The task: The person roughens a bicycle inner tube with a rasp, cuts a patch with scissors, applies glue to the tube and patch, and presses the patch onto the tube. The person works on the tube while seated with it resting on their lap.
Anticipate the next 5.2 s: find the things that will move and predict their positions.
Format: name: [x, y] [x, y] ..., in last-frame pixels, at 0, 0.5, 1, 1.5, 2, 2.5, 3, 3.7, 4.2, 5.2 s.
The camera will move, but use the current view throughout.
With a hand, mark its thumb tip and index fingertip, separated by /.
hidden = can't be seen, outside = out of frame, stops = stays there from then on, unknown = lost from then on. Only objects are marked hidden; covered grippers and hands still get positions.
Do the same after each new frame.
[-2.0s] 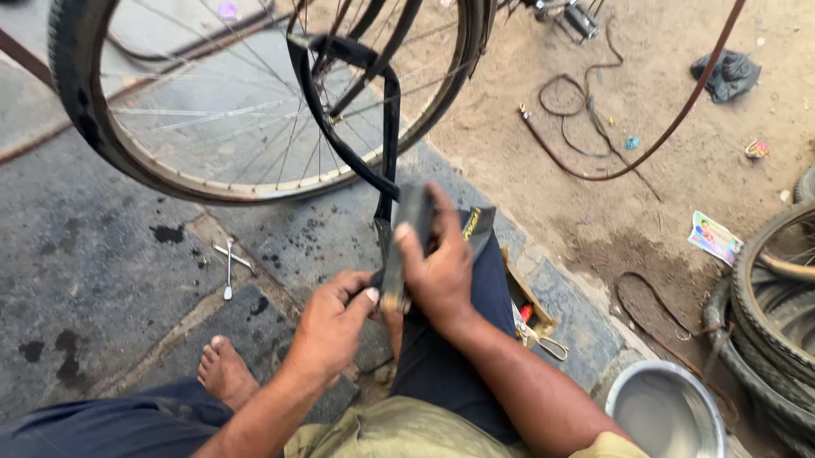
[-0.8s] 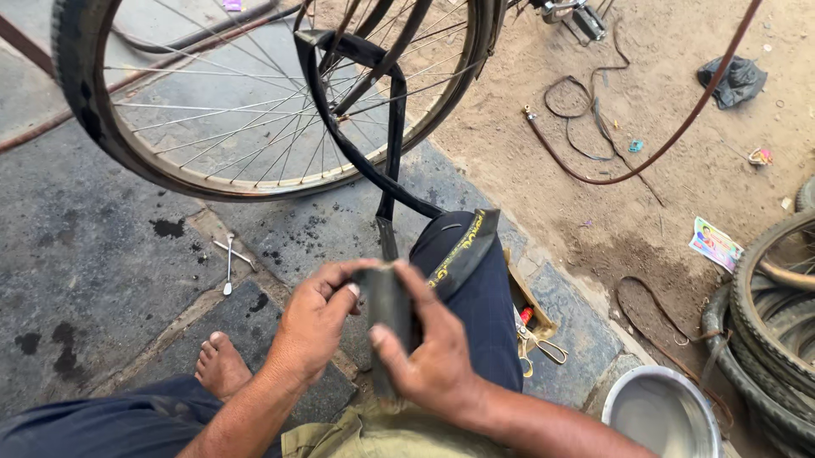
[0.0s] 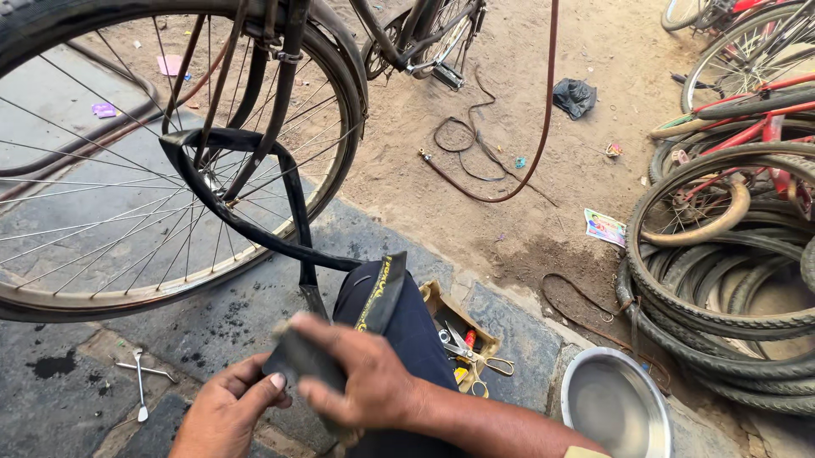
dark cylindrical rasp with wooden core: [312, 371] [332, 302] [336, 304] [333, 339] [313, 386] [313, 377] [329, 333] [318, 391] [301, 409] [310, 376]
small black rubber patch: [275, 365] [305, 356] [307, 353] [293, 348] [280, 344] [291, 359] [314, 368] [282, 345] [277, 354] [291, 365]
left hand: [274, 378]/[286, 358] [306, 374]/[314, 352] [303, 371]/[308, 348] [293, 363]/[298, 342] [287, 361]/[292, 339] [296, 367]/[302, 343] [320, 380]/[327, 352] [280, 361]/[284, 343] [284, 371]/[293, 357] [299, 375]/[309, 353]
right hand: [309, 378]/[307, 306] [327, 294]/[353, 243] [325, 298]/[351, 247] [326, 326]/[350, 265] [313, 366]/[327, 299] [305, 370]/[320, 301] [318, 325]/[333, 271] [313, 389]/[332, 315] [295, 387]/[309, 316] [302, 372]/[319, 303]

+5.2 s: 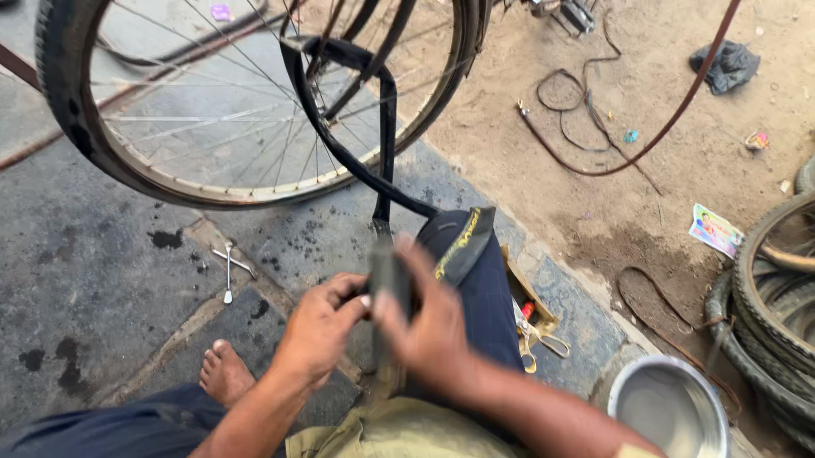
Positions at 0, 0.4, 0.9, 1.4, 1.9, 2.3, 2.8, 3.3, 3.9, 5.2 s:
dark cylindrical rasp with wooden core: [388, 305] [385, 315] [403, 287] [393, 301] [391, 319] [389, 320] [393, 326] [385, 322] [398, 294] [378, 332]
small black rubber patch: [364, 290] [357, 286] [377, 294] [365, 281] [351, 279] [357, 280] [365, 272] [362, 274] [375, 292] [351, 286]
left hand: [370, 301]/[382, 283] [360, 291]/[369, 269] [382, 306]/[386, 280] [366, 296]/[374, 277] [352, 281]/[355, 278] [353, 290]/[362, 287] [358, 284]/[364, 277] [358, 287]/[367, 277] [379, 302]/[388, 287] [356, 286]/[367, 276]
right hand: [382, 299]/[408, 237] [375, 306]/[394, 244] [392, 268]/[414, 217] [385, 312]/[399, 250] [382, 324]/[393, 257] [381, 327]/[388, 262] [389, 330]/[409, 261] [380, 298]/[410, 235] [393, 286]/[417, 233] [379, 319]/[400, 257]

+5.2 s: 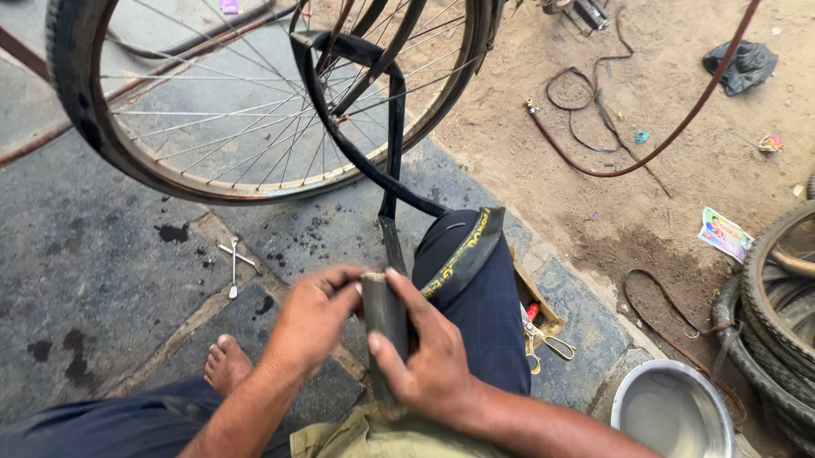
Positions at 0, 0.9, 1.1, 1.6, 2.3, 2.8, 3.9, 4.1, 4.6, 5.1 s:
dark cylindrical rasp with wooden core: [383, 333] [398, 320] [407, 260] [424, 236] [404, 314] [397, 327] [424, 252] [489, 222] [481, 295] [483, 304]
small black rubber patch: [357, 285] [365, 271] [381, 279] [389, 283] [371, 278] [367, 280] [394, 304] [355, 286] [366, 298] [328, 312]
left hand: [362, 285]/[373, 275] [362, 284]/[374, 272] [382, 293]/[394, 279] [384, 295]/[395, 281] [366, 293]/[381, 270] [367, 291]/[382, 271] [391, 314]/[406, 295] [348, 301]/[365, 275] [352, 303]/[352, 294] [316, 316]/[313, 315]
right hand: [385, 319]/[407, 258] [392, 298]/[416, 237] [407, 249]/[430, 204] [424, 226]/[455, 185] [397, 302]/[424, 243] [397, 305]/[421, 244] [414, 240]/[442, 191] [485, 221]/[520, 170] [479, 315]/[498, 288] [518, 306]/[525, 296]

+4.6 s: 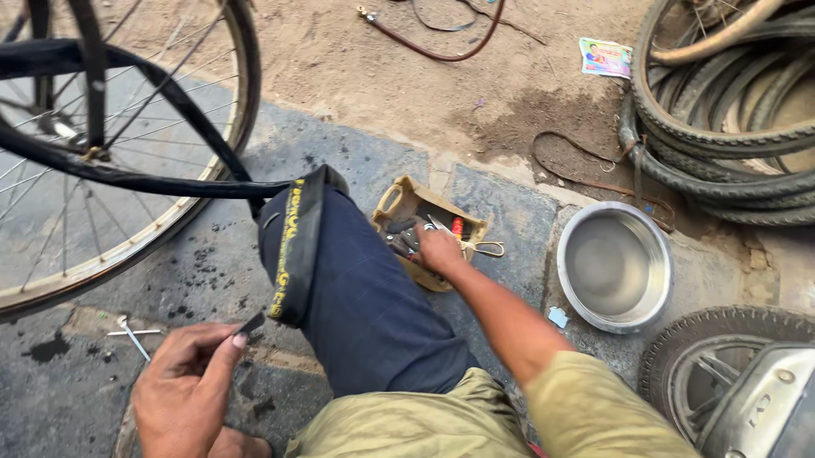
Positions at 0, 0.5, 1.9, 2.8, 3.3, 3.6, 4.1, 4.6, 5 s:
small black rubber patch: [251, 324] [233, 351] hidden hidden hidden hidden hidden hidden hidden
red and yellow glue tube: [457, 229] hidden [418, 155] [288, 282] [300, 307] [294, 319] [276, 337] [270, 328] [281, 300]
left hand: [235, 339]/[232, 331] [222, 362]/[217, 364] outside [294, 316]/[274, 277] [306, 332]/[298, 306] [302, 343]/[288, 317] [299, 347]/[294, 320] [287, 336]/[283, 304] [296, 343]/[303, 310]
right hand: [409, 257]/[415, 223] [443, 228]/[446, 215] [402, 168]/[408, 158] [310, 256]/[309, 230] [317, 272]/[301, 262] [312, 284]/[291, 262] [312, 319]/[283, 315] [325, 294]/[311, 279] [329, 271]/[313, 298]

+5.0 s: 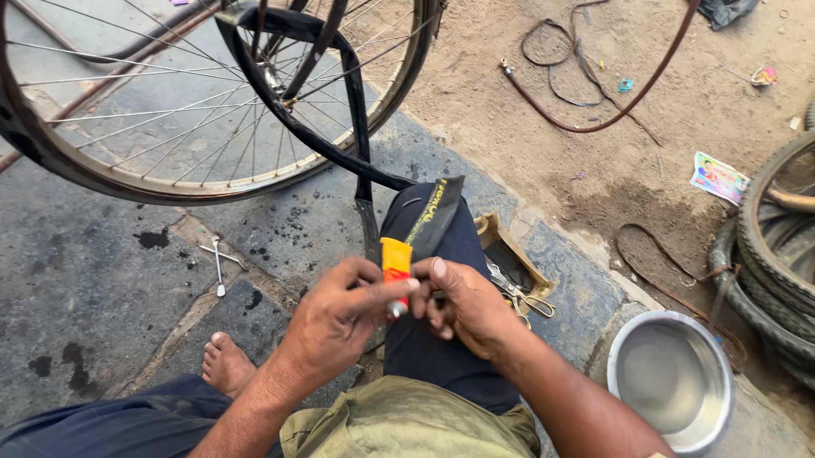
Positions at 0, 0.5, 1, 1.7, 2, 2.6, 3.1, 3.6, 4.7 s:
red and yellow glue tube: [396, 271] [488, 219] [409, 227] [472, 139] [458, 191] [452, 196] [450, 200] [439, 206] [442, 200]
black bicycle inner tube with yellow lettering: [364, 169] [364, 174] [363, 170] [363, 170] [363, 170] [361, 169] [360, 170] [361, 172] [343, 172]
left hand: [393, 311]/[416, 286] [387, 266]/[374, 247] [391, 238]/[397, 246] [395, 240]/[398, 245] [398, 242]/[402, 249] [402, 240]/[405, 245] [405, 239]/[408, 243] [405, 243]/[407, 247] [355, 204]/[372, 180]
right hand: [436, 264]/[407, 282] [502, 215]/[498, 214] [423, 222]/[415, 215] [478, 139]/[476, 131] [459, 190]/[462, 183] [450, 193]/[459, 183] [447, 198]/[462, 188] [434, 212]/[447, 200] [450, 200]/[454, 183]

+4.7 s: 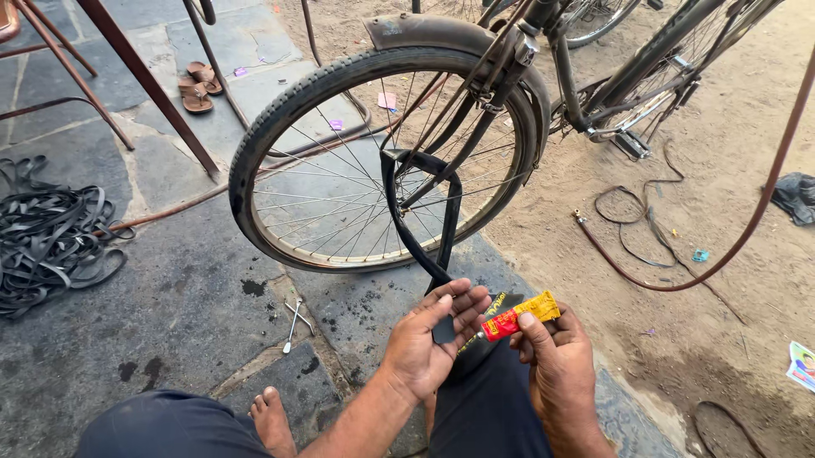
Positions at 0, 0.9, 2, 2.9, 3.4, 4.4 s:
small black rubber patch: [443, 329] [452, 350] [455, 351] [467, 371] [441, 364] [434, 360]
red and yellow glue tube: [518, 317] [491, 324] [496, 331] [482, 330] [448, 305] [446, 300]
left hand: [446, 300]/[464, 285] [453, 313]/[472, 288] [457, 317]/[474, 288] [434, 299]/[504, 318] [380, 287]/[456, 265] [374, 285]/[451, 258]
right hand: [526, 319]/[530, 305] [495, 324]/[505, 314] [501, 329]/[510, 320] [509, 319]/[496, 306] [459, 367]/[454, 337] [452, 398]/[435, 359]

